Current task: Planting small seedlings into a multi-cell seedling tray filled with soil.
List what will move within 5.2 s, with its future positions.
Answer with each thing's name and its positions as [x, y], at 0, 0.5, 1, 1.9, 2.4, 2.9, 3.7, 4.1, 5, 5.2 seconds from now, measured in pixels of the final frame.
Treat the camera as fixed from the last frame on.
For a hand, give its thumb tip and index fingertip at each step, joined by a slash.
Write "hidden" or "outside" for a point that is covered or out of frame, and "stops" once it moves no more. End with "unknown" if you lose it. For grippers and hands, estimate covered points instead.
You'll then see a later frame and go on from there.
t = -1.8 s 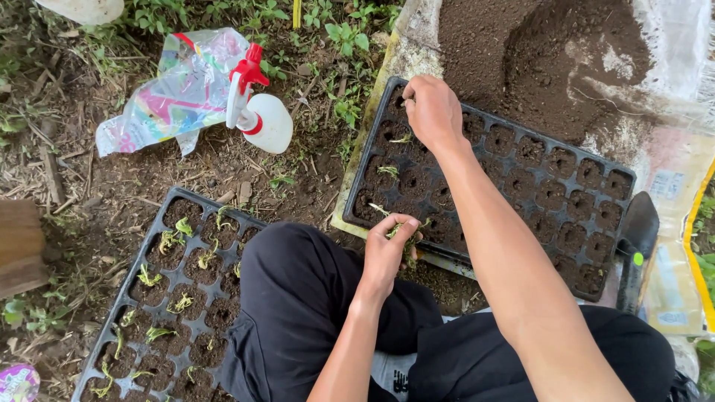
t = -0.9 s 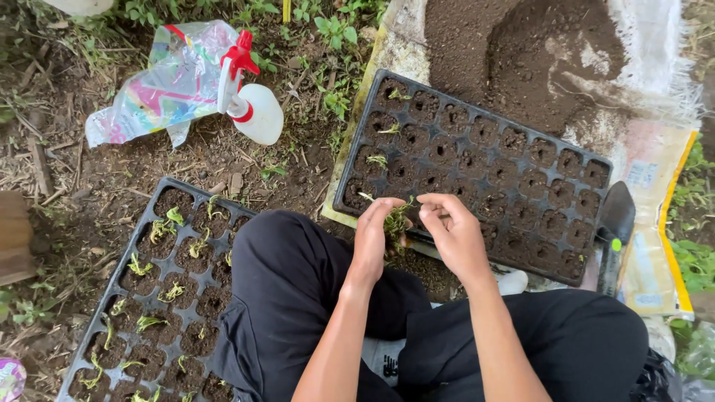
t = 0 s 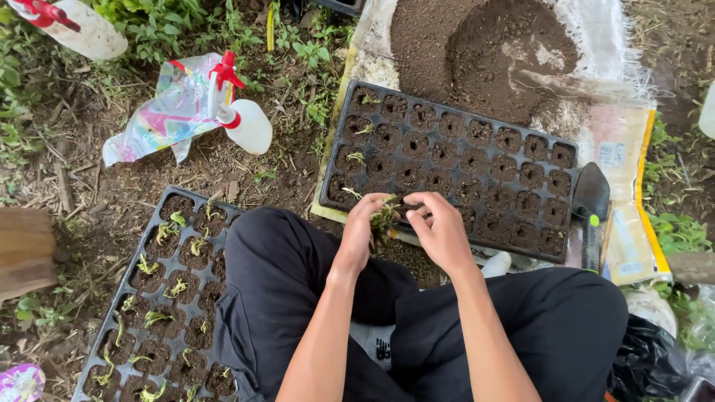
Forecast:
bunch of green seedlings: [384, 218] [365, 213] [366, 212] [379, 221] [382, 221] [377, 217] [377, 217] [372, 211] [368, 205] [368, 204]
left hand: [371, 201]/[386, 196] [351, 194]/[369, 193] [336, 191]/[370, 193] [374, 198]/[379, 194] [386, 205]/[385, 198] [383, 207]/[381, 197] [385, 209]/[382, 197] [383, 210]/[380, 196] [375, 207]/[373, 199] [376, 203]/[373, 195]
right hand: [410, 211]/[404, 198] [374, 245]/[376, 241] [372, 241]/[378, 241] [403, 216]/[401, 215] [399, 217]/[400, 208] [404, 220]/[401, 214] [402, 221]/[400, 216] [398, 221]/[396, 216] [402, 207]/[398, 201] [401, 205]/[397, 199]

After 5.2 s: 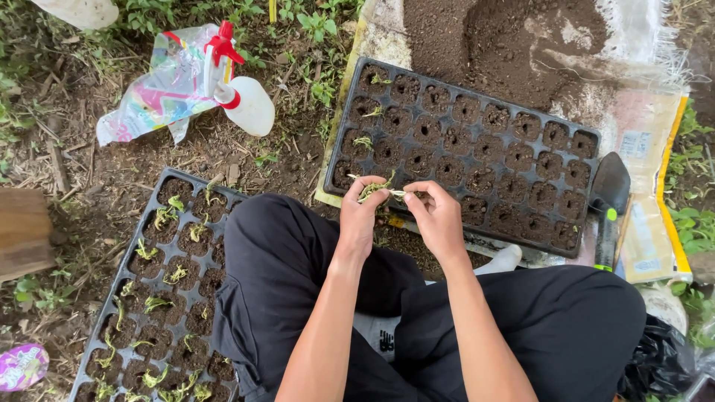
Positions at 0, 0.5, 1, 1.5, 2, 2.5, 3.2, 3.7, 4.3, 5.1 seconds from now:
bunch of green seedlings: [375, 193] [373, 191] [370, 189] [376, 188] [376, 186] [377, 192] [395, 208] [407, 225] [404, 218] [396, 212]
leafy pale-stemmed seedling: [398, 193] [397, 192] [416, 174] [418, 88] [410, 91] stops
left hand: [384, 192]/[381, 183] [378, 190]/[380, 180] [373, 185]/[374, 176] [378, 183]/[381, 175] [379, 180]/[383, 175] [375, 180]/[382, 177] [374, 184]/[394, 179] [404, 195]/[420, 188] [404, 189]/[418, 182] [406, 204]/[411, 209]
right hand: [411, 195]/[406, 188] [410, 192]/[405, 187] [430, 172]/[427, 167] [430, 85]/[427, 80] [417, 88]/[413, 87] [410, 86]/[412, 72] [406, 202]/[401, 193] [417, 203]/[410, 202] [415, 199]/[408, 198] [418, 186]/[411, 190]

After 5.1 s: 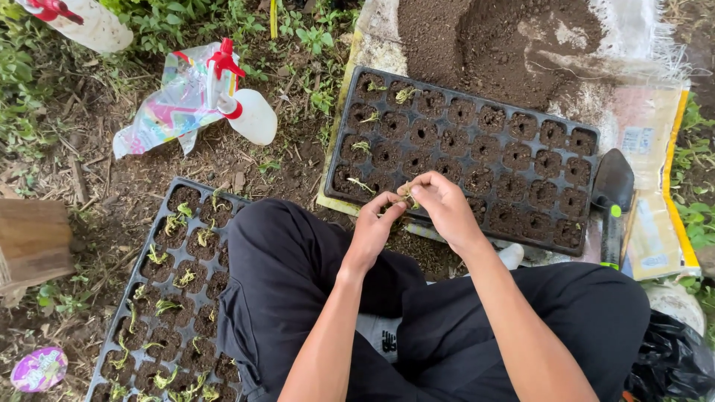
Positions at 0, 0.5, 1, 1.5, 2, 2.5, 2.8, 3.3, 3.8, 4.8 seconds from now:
bunch of green seedlings: [393, 212] [390, 214] [375, 203] [375, 200] [378, 200] [379, 203] [380, 203] [380, 201] [378, 204] [391, 222]
long white-rooted seedling: [410, 198] [403, 196] [405, 186] [416, 145] [401, 120] [397, 123] [398, 126] [398, 121] [412, 127] [412, 127]
left hand: [403, 204]/[409, 209] [394, 191]/[400, 206] [390, 189]/[392, 197] [386, 190]/[388, 195] [387, 191]/[390, 195] [383, 190]/[389, 195] [383, 188]/[391, 192] [380, 183]/[391, 188] [368, 181]/[389, 183] [379, 192]/[405, 190]
right hand: [413, 185]/[407, 189] [410, 191]/[404, 190] [407, 188]/[402, 181] [418, 146]/[415, 139] [406, 118]/[402, 117] [400, 118]/[399, 122] [401, 124]/[400, 130] [396, 125]/[395, 115] [423, 180]/[418, 174] [395, 223]/[395, 214]

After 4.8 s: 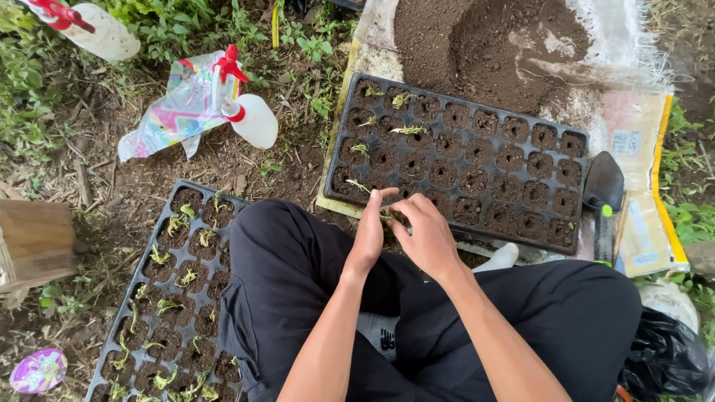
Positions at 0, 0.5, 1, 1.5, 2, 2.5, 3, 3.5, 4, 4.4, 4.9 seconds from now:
curved pale seedling: hidden hidden [409, 204] [410, 200] [411, 204] [413, 198] [400, 160] [387, 160] [389, 156] [390, 154] [392, 150]
left hand: [377, 187]/[402, 187] [375, 184]/[408, 195] [400, 196]/[415, 201] [406, 210]/[414, 214] [401, 207]/[405, 211] [396, 204]/[398, 210] [392, 204]/[396, 212] [389, 201]/[396, 208] [389, 199]/[397, 209] stops
right hand: [393, 220]/[392, 212] [403, 206]/[399, 204] [419, 192]/[415, 191] [420, 192]/[413, 183] [419, 205]/[411, 201] [422, 200]/[417, 199] [401, 160]/[397, 160] [393, 158]/[392, 161] [394, 154]/[395, 158] [381, 158]/[390, 149] [418, 192]/[423, 181]

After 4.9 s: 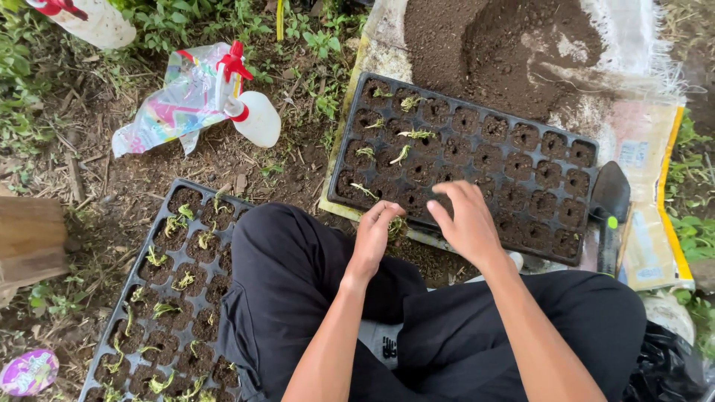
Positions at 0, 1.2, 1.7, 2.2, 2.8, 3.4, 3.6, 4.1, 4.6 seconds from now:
bunch of green seedlings: [395, 228] [414, 242] [411, 240] [400, 232] [393, 219] [366, 207] [358, 206] stops
tiny green seedling: hidden hidden hidden [420, 217] [413, 210] [393, 199] [388, 195] stops
left hand: [396, 206]/[407, 214] [417, 213]/[432, 213] [406, 207]/[423, 213] [412, 214]/[421, 220] [403, 209]/[406, 213] [356, 185]/[366, 181] [343, 184]/[354, 181] [336, 181]/[355, 180] [342, 181]/[364, 179]
right hand: [429, 202]/[434, 190] [404, 235]/[414, 231] [420, 222]/[419, 220] [426, 215]/[422, 208] [419, 210]/[418, 204] [401, 201]/[398, 196] [397, 194]/[394, 192] [386, 194]/[392, 197] [402, 187]/[402, 182]

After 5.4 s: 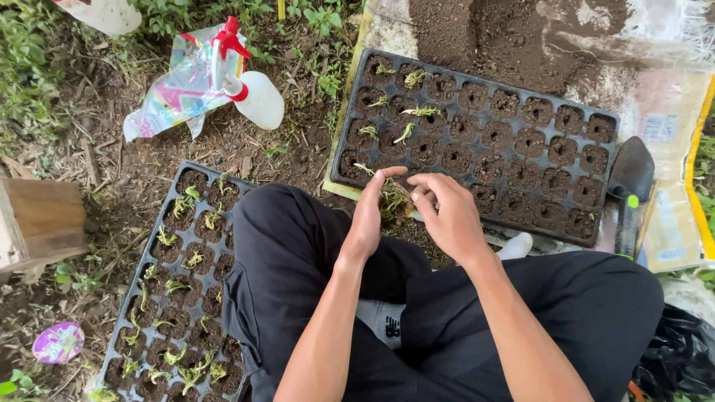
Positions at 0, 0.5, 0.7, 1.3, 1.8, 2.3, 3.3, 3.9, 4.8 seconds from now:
left hand: [378, 173]/[402, 170] [403, 187]/[416, 187] [409, 190]/[416, 189] [400, 186]/[405, 188] [393, 191]/[403, 189] [401, 185]/[406, 191] [377, 175]/[392, 178] [382, 176]/[395, 180] [378, 176]/[396, 175]
right hand: [418, 191]/[411, 181] [432, 183]/[429, 179] [437, 176]/[432, 176] [424, 178]/[423, 180] [434, 173]/[430, 175] [426, 198]/[421, 203] [434, 182]/[431, 184] [427, 180]/[428, 190] [408, 196]/[403, 193]

